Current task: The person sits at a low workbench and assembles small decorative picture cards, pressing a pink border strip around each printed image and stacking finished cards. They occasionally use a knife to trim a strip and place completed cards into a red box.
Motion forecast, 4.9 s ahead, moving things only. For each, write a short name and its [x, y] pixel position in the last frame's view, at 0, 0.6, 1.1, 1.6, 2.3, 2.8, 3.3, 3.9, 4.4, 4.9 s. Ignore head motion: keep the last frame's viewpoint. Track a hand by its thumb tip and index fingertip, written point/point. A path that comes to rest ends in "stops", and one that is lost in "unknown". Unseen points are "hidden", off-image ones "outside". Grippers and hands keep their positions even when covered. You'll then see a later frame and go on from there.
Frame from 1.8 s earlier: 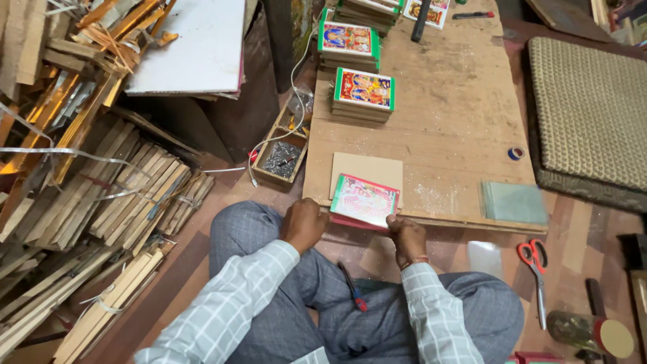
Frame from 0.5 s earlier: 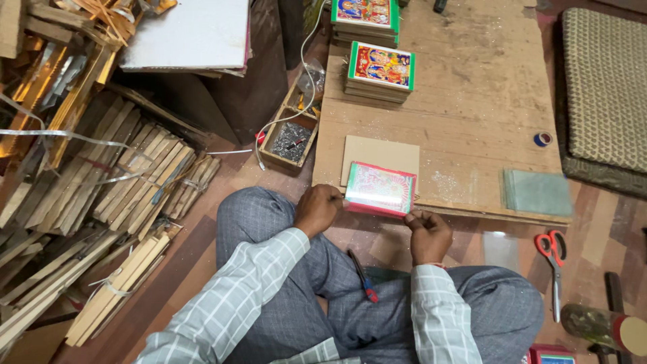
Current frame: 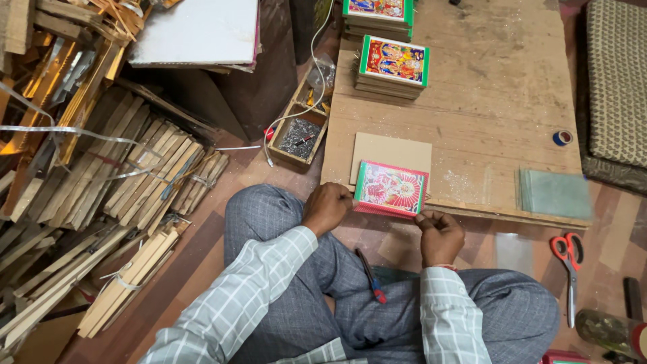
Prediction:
red-bordered picture card: [390, 189] [388, 181] [385, 187] [393, 189] [403, 175] [408, 181] [408, 182] [390, 176] [380, 170] [389, 173]
left hand: [355, 202]/[351, 202] [355, 195]/[349, 194] [352, 205]/[346, 207] [361, 210]/[362, 213] [396, 182]/[401, 162] [402, 169]/[395, 173] [403, 170]/[397, 171] [369, 158]/[368, 158] [369, 154]/[368, 159] [380, 174]/[386, 164]
right hand: [419, 218]/[424, 215] [422, 207]/[424, 199] [383, 205]/[409, 203] [372, 205]/[374, 202] [409, 182]/[420, 182] [413, 186]/[418, 184] [422, 179]/[423, 184] [420, 179]/[421, 184] [398, 193]/[393, 173] [393, 175]/[392, 167]

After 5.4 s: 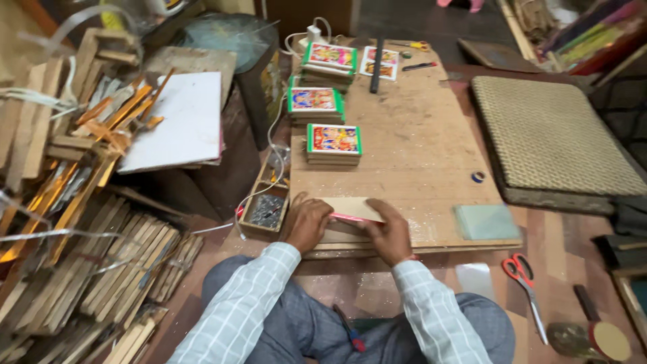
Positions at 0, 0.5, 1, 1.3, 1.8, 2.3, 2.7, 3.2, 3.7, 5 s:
red-bordered picture card: [347, 220] [381, 230] [377, 231] [353, 225] [356, 229] [356, 234] stops
red tape roll: [395, 235] [395, 235] [395, 235] [395, 235] [395, 235] [363, 272] [361, 276] [323, 269] [325, 268] hidden
left hand: [328, 217]/[331, 214] [376, 230]/[379, 226] [378, 232]/[379, 225] [328, 218]/[330, 213] [345, 230]/[342, 217] [366, 298]/[363, 279] [367, 286]/[365, 279] [332, 268]/[323, 269] [341, 269]/[335, 265] [338, 268]/[338, 271]
right hand: [369, 221]/[371, 204] [393, 229]/[392, 225] [387, 224]/[397, 217] [388, 221]/[397, 209] [386, 238]/[384, 237] [377, 253]/[375, 252] [374, 253]/[373, 254] [372, 253]/[371, 254] [376, 273]/[379, 263] [383, 261]/[383, 255]

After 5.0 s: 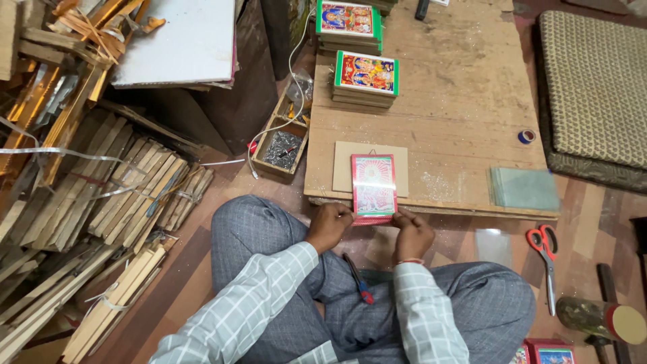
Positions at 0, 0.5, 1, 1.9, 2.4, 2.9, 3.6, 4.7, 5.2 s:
red-bordered picture card: [374, 187] [375, 186] [383, 184] [383, 184] [383, 184] [383, 184] [383, 184] [400, 190] [384, 160]
knife with red and blue handle: [358, 279] [358, 279] [350, 265] [396, 264] [378, 245] [378, 236] [364, 272] hidden hidden
left hand: [352, 216]/[351, 219] [354, 216]/[355, 218] [357, 216]/[356, 219] [368, 215]/[368, 216] [368, 217]/[370, 217] [369, 216]/[371, 217] [359, 211]/[359, 201] [382, 190]/[379, 185] [374, 159]/[368, 152]
right hand: [400, 214]/[401, 208] [394, 210]/[402, 206] [355, 270]/[366, 256] [416, 257]/[391, 248] [384, 256]/[388, 236] [384, 253]/[384, 234] [377, 254]/[390, 238] [422, 192]/[422, 187] [411, 156]/[409, 152]

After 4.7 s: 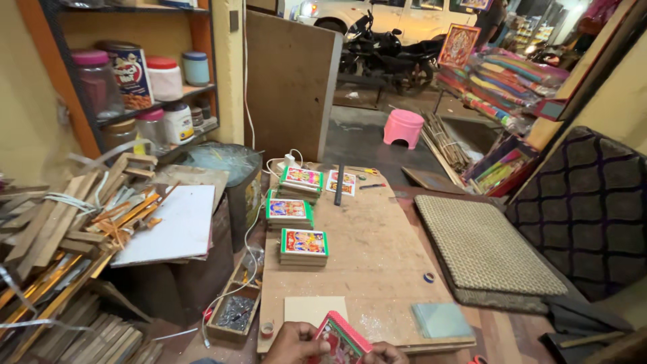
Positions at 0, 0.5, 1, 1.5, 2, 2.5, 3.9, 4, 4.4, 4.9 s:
red-bordered picture card: [342, 342] [325, 316] [321, 327] [319, 328] [307, 321] [314, 321] [336, 358] outside outside outside
left hand: [327, 345]/[324, 341] [318, 318]/[312, 312] [310, 316]/[312, 317] [309, 315]/[307, 322] [304, 308]/[303, 316] [315, 322]/[315, 312] [335, 310]/[335, 312] [335, 317]/[337, 321] [346, 341]/[348, 349] [362, 363]/[362, 362]
right hand: [365, 345]/[364, 339] [349, 310]/[347, 307] [338, 319]/[336, 324] [335, 320]/[333, 324] [319, 332]/[314, 314] [322, 319]/[319, 310] [365, 329]/[360, 323] [367, 338]/[362, 338] outside outside

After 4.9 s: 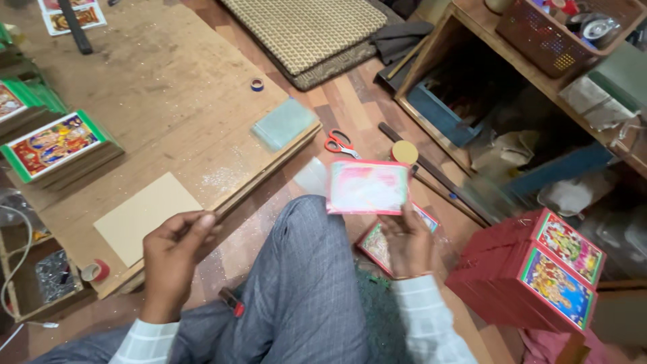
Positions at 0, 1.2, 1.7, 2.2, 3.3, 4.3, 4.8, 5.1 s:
red-bordered picture card: [368, 188] [405, 219] [410, 213] stops
green-edged picture card: [54, 146] [54, 146] [54, 146] [59, 141] [173, 219] [161, 218] stops
clear plastic sheet: [284, 123] [284, 123] [284, 123] [284, 123] [297, 123] [178, 217] [155, 243] [188, 227]
left hand: [208, 221]/[212, 218] [142, 288]/[145, 288] [154, 258]/[151, 254] [91, 173]/[63, 139] [190, 256]/[169, 242] [140, 206]/[171, 178] [113, 222]/[138, 197] [172, 216]/[180, 195]
right hand: [409, 209]/[399, 206] [399, 189]/[407, 193] [328, 158]/[332, 154] [208, 197]/[211, 194] [305, 150]/[316, 154] [190, 269]/[186, 225] [164, 257]/[157, 211] [158, 200]/[157, 150]

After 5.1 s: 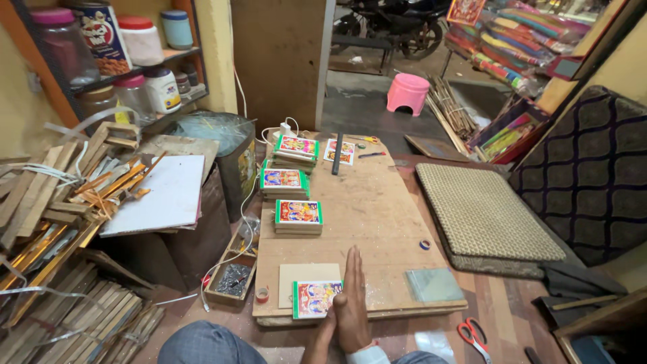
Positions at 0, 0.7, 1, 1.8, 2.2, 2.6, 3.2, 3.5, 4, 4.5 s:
clear plastic sheet: [338, 322] [316, 314] [314, 316] [310, 320] [316, 334] [325, 352] [318, 284] [312, 304] [297, 353] outside
left hand: [323, 304]/[332, 293] [294, 280]/[309, 279] [338, 314]/[350, 265] [292, 283]/[306, 276] [323, 310]/[330, 296] [318, 305]/[346, 293] [282, 268]/[307, 259] [301, 285]/[316, 269] [291, 302]/[319, 291] [292, 303]/[317, 290]
right hand: [337, 289]/[355, 258] [336, 312]/[363, 282] [329, 300]/[357, 271] [321, 309]/[351, 278] [333, 303]/[359, 271] [327, 296]/[353, 260] [346, 347]/[341, 335] outside/[309, 332] [288, 331]/[318, 288] [301, 299]/[328, 260]

